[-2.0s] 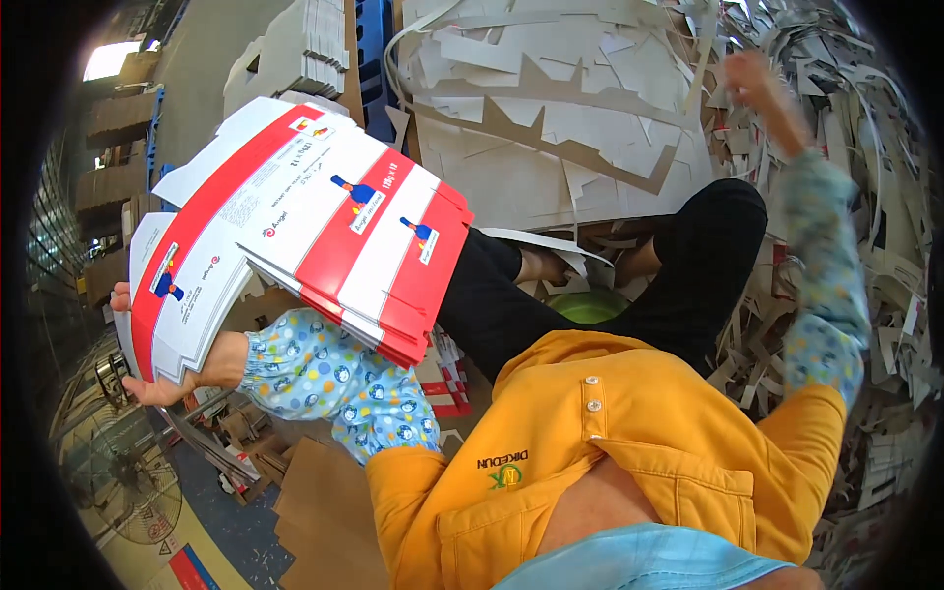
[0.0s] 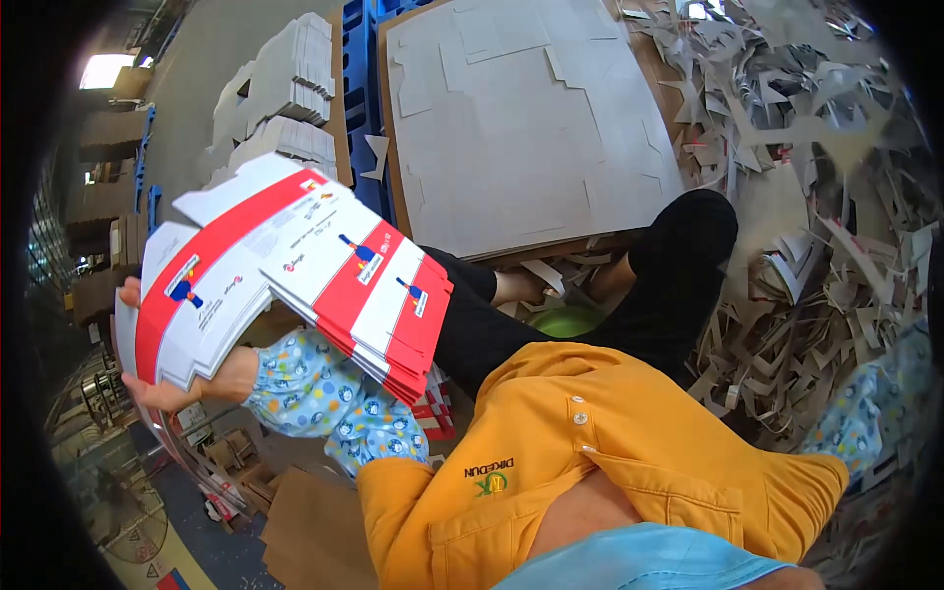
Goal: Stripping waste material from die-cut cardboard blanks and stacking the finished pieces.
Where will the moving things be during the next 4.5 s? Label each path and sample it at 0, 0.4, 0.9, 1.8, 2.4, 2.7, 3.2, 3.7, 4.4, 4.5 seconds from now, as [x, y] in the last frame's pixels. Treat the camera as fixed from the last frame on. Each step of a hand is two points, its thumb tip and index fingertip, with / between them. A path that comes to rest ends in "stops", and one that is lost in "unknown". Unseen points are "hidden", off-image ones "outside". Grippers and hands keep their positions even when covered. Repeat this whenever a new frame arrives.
red and white printed carton blanks: [295, 273] [313, 247] [360, 292] [348, 348] stops
batch of grey die-cut sheets: [524, 125] [524, 125] [524, 125] [524, 125] [524, 125] [514, 153] [518, 150] [523, 152] [534, 143] [532, 142]
left hand: [135, 368]/[135, 286] [134, 369]/[132, 255] [268, 320]/[272, 316] [314, 280]/[311, 277] [506, 246]/[496, 247] [506, 248]/[494, 250] [504, 245]/[493, 244] [424, 240]/[419, 248] [510, 239]/[509, 250] [538, 239]/[548, 253]
right hand: [799, 85]/[791, 72] [515, 74]/[510, 73] [415, 165]/[422, 171] [465, 259]/[462, 264] [660, 197]/[671, 192] [669, 202]/[685, 196] [674, 181]/[677, 183] [676, 181]/[689, 163] [678, 163]/[678, 167] [678, 141]/[677, 147]

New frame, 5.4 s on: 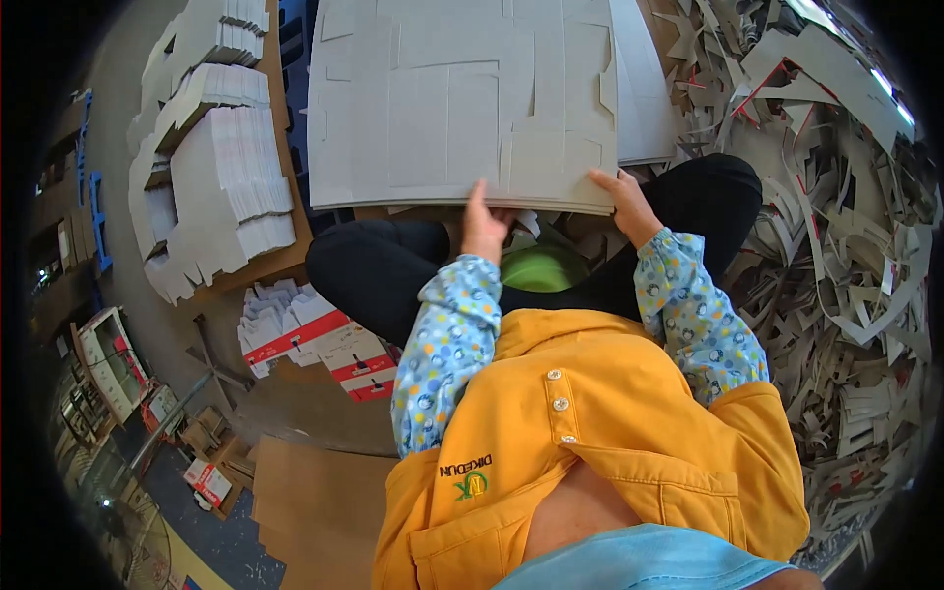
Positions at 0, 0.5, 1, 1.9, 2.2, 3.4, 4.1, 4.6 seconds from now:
batch of grey die-cut sheets: [465, 96] [465, 76] [465, 72] [394, 39] [474, 35] [506, 69] [411, 80] [399, 93]
cardboard corner offcuts: hidden hidden hidden hidden hidden hidden [497, 265] [579, 221]
left hand: [481, 179]/[490, 185] [500, 176]/[503, 173] [444, 209]/[452, 200] [422, 211]/[438, 194] [458, 188]/[475, 176] [497, 166]/[503, 155] [493, 155]/[511, 159] [475, 154]/[494, 148]
right hand: [592, 170]/[587, 170] [573, 164]/[562, 173] [558, 89]/[541, 98] [680, 16]/[685, 44] [801, 43]/[789, 38] [610, 141]/[577, 146] [552, 295]/[525, 254] [550, 192]/[560, 153]

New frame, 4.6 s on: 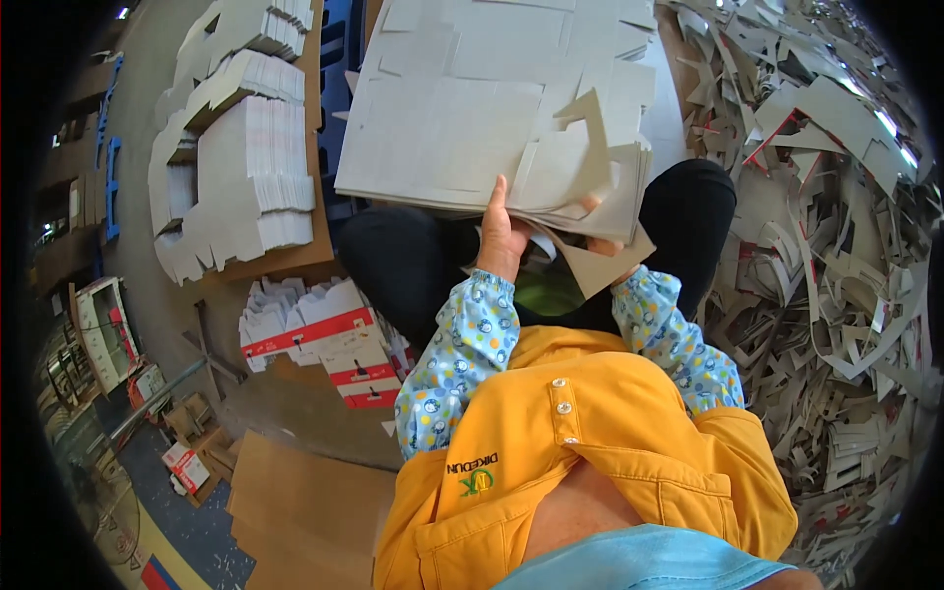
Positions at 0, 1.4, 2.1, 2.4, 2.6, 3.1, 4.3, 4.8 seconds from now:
batch of grey die-cut sheets: [499, 111] [533, 120] [546, 46] [545, 57] [537, 50] [535, 57] [501, 63] [502, 87]
left hand: [507, 178]/[523, 175] [617, 99]/[621, 106] [569, 123]/[559, 110] outside outside outside outside [483, 64]/[477, 54]
right hand: [574, 221]/[587, 186] [682, 203]/[657, 194] outside [627, 60]/[627, 44] [640, 53]/[641, 37] [625, 61]/[626, 51] [645, 92]/[637, 66] [653, 50]/[650, 42]

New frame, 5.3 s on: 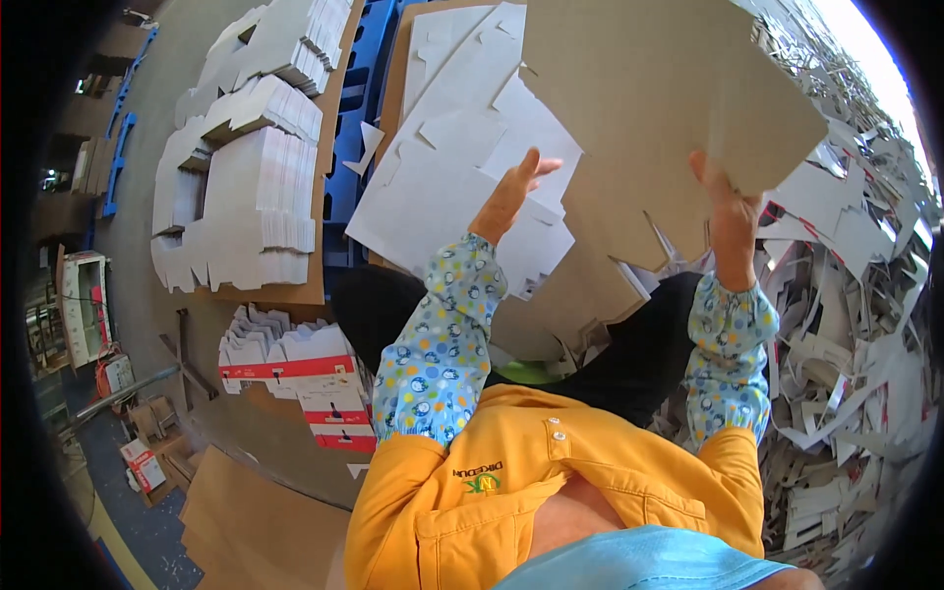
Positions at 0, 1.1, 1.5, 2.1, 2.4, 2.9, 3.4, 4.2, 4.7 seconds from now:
batch of grey die-cut sheets: [457, 170] [457, 170] [457, 170] [457, 170] [457, 170] [457, 170] [479, 136] [471, 57] [432, 52]
red and white printed carton blanks: [649, 140] [226, 413] [214, 495] [211, 484] [210, 376] stops
left hand: [539, 158]/[556, 164] [152, 488]/[162, 429] [187, 568]/[170, 542] [226, 504]/[221, 488] [362, 393]/[364, 387] [330, 179]/[326, 170] [426, 80]/[400, 69] outside/[400, 8] [193, 231]/[213, 189]
right hand: [704, 158]/[706, 144] [227, 469]/[206, 463] [240, 492]/[191, 513] [444, 186]/[433, 175] [529, 203]/[527, 193] [563, 109]/[576, 101] [541, 58]/[562, 54] outside/[561, 18] [746, 138]/[728, 122]

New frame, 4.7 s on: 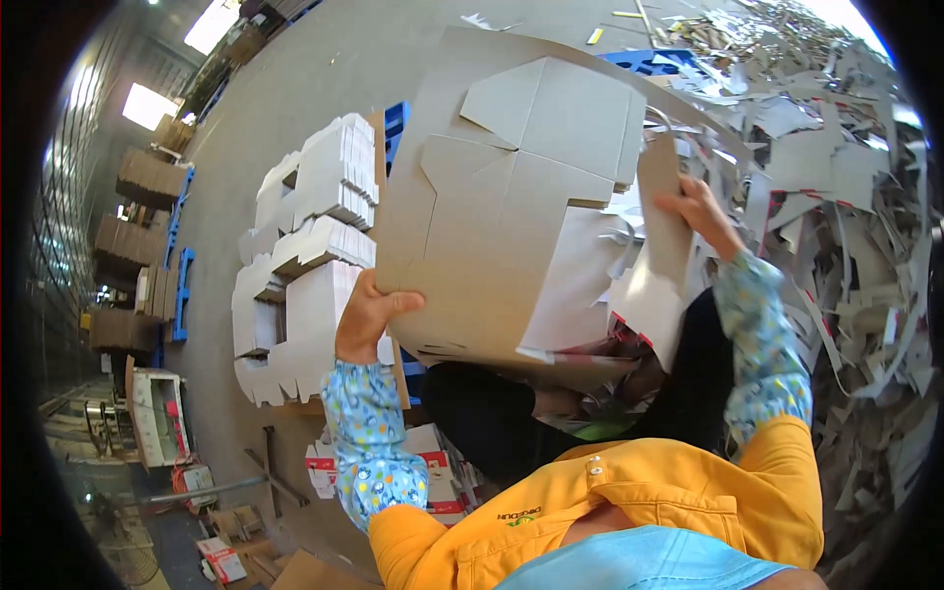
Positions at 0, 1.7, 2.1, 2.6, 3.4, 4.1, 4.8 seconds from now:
red and white printed carton blanks: hidden [729, 269] [645, 183] [357, 177] [412, 224] [521, 200] [287, 454]
left hand: [424, 293]/[428, 278] [479, 174]/[430, 123] unknown
right hand: [660, 193]/[655, 187] [782, 142]/[771, 109] unknown

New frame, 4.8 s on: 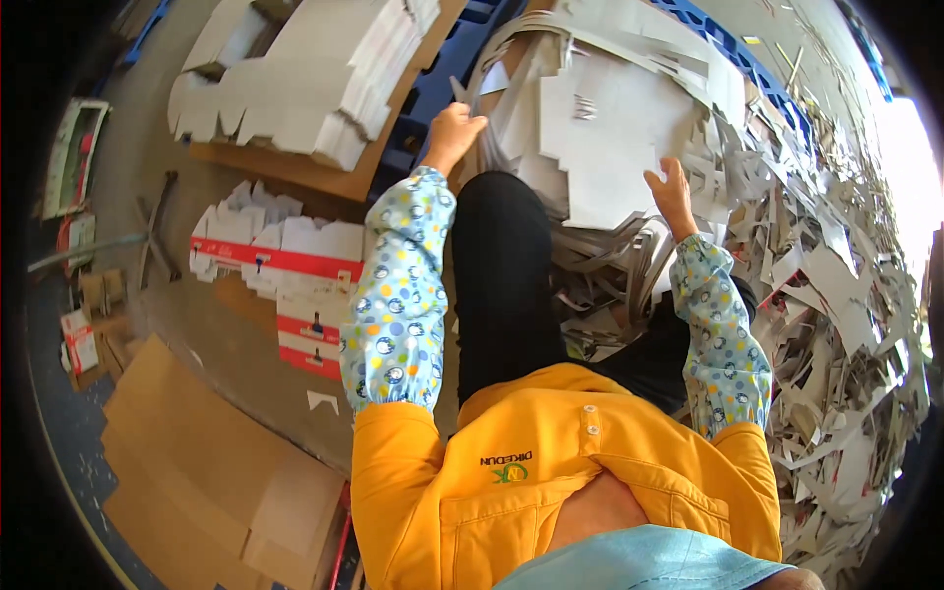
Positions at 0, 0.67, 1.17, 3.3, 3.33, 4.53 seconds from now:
bunch of notched grey cardboard pieces: [612, 140] [554, 154] [567, 105] [564, 215] stops
left hand: [483, 122]/[465, 114] [468, 127]/[454, 122] [396, 58]/[403, 50] [477, 203]/[498, 180] [480, 206]/[504, 186] [372, 221]/[373, 209]
right hand: [644, 173]/[660, 159] [630, 210]/[627, 201] [722, 181]/[728, 161] [632, 102]/[619, 76] [609, 72]/[591, 40] unknown

